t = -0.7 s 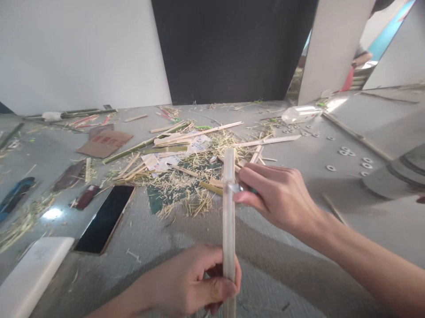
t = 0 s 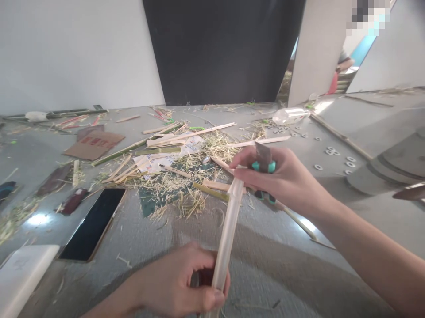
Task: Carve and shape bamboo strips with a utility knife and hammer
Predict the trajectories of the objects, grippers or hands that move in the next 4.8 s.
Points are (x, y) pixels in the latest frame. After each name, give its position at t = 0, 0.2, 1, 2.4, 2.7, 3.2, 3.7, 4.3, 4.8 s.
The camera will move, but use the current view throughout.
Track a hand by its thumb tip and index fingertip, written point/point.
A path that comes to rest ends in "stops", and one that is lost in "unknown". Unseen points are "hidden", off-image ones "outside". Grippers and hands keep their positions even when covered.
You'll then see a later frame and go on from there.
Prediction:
pale flat bamboo strip: (224, 247) (211, 244) (164, 208) (158, 231) (158, 231) (154, 235) (154, 238) (155, 235) (159, 233)
teal and black utility knife: (264, 172) (249, 185) (248, 182) (232, 207) (232, 208) (233, 211) (234, 214) (238, 205) (237, 205)
left hand: (223, 307)/(219, 306) (219, 249)/(224, 253) (177, 200)/(180, 215) (202, 224)/(184, 227) (202, 222)/(183, 230) (205, 226)/(182, 236) (206, 226)/(181, 243) (203, 221)/(171, 243) (193, 211)/(174, 236)
right hand: (232, 170)/(233, 172) (219, 189)/(222, 190) (224, 187)/(230, 177) (219, 217)/(219, 222) (219, 219)/(218, 224) (218, 224)/(214, 229) (221, 226)/(215, 232) (226, 211)/(221, 220) (219, 205)/(218, 202)

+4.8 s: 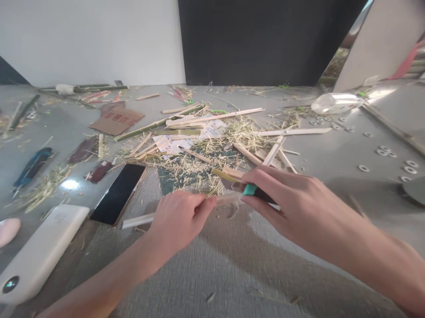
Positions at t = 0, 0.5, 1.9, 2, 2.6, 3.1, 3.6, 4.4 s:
teal and black utility knife: (271, 197) (266, 204) (254, 205) (254, 205) (259, 205) (262, 207) (262, 211) (261, 205)
left hand: (214, 196)/(193, 218) (214, 198)/(199, 220) (218, 204)/(201, 210) (218, 205)/(200, 211) (221, 205)/(197, 216) (223, 205)/(196, 217) (223, 204)/(195, 218) (228, 211)/(206, 222)
right hand: (249, 195)/(247, 191) (242, 197)/(243, 199) (237, 208)/(232, 201) (236, 208)/(234, 203) (242, 210)/(239, 212) (250, 212)/(242, 216) (261, 220)/(240, 218) (245, 215)/(241, 219)

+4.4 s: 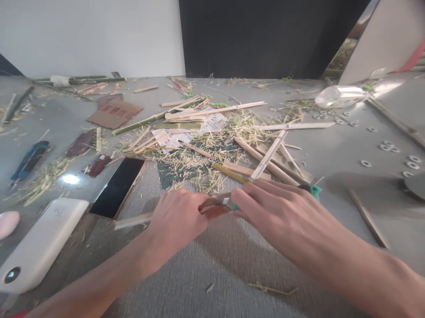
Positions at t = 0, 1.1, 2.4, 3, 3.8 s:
pale flat bamboo strip: (176, 211) (174, 209) (178, 205) (179, 202) (185, 207)
teal and black utility knife: (262, 199) (263, 203) (276, 190) (280, 192) (279, 195)
left hand: (228, 205)/(206, 216) (216, 207)/(199, 210) (216, 196)/(198, 212) (209, 192)/(202, 203) (219, 200)/(206, 208)
right hand: (246, 209)/(242, 213) (245, 205)/(248, 203) (257, 188)/(259, 187) (259, 190)/(264, 192) (258, 194)/(263, 196)

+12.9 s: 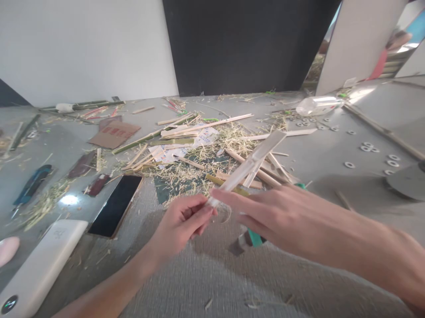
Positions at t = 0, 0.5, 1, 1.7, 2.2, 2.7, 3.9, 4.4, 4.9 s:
pale flat bamboo strip: (238, 178) (237, 176) (233, 180) (235, 198) (235, 198) (236, 200) (228, 195) (223, 182) (241, 201)
teal and black utility knife: hidden (267, 220) (285, 194) (292, 185) (292, 185) hidden (284, 198) (275, 211) (276, 209)
left hand: (214, 206)/(215, 220) (214, 208)/(209, 224) (217, 208)/(204, 226) (225, 219)/(205, 238) (224, 220)/(206, 239) (224, 221)/(206, 242) (220, 211)/(221, 227) (213, 201)/(215, 222) (230, 253)/(224, 247)

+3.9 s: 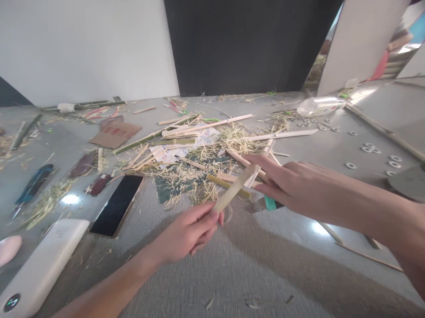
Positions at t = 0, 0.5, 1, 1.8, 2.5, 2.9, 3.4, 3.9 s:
pale flat bamboo strip: (229, 195) (224, 182) (242, 202) (248, 201) (261, 205) (260, 202) (236, 205) (227, 188)
teal and black utility knife: (286, 199) (277, 211) (278, 210) (288, 205) (268, 232) (285, 205) (308, 171) (322, 141)
left hand: (221, 211)/(222, 227) (214, 202)/(216, 222) (232, 253)/(226, 247) (225, 229)/(230, 275) (224, 238)/(220, 302) (224, 239)/(219, 306) (222, 225)/(218, 277) (218, 208)/(220, 238)
right hand: (256, 186)/(244, 160) (252, 240)/(229, 177) (259, 214)/(229, 185) (265, 211)/(238, 187) (244, 223)/(233, 227) unknown

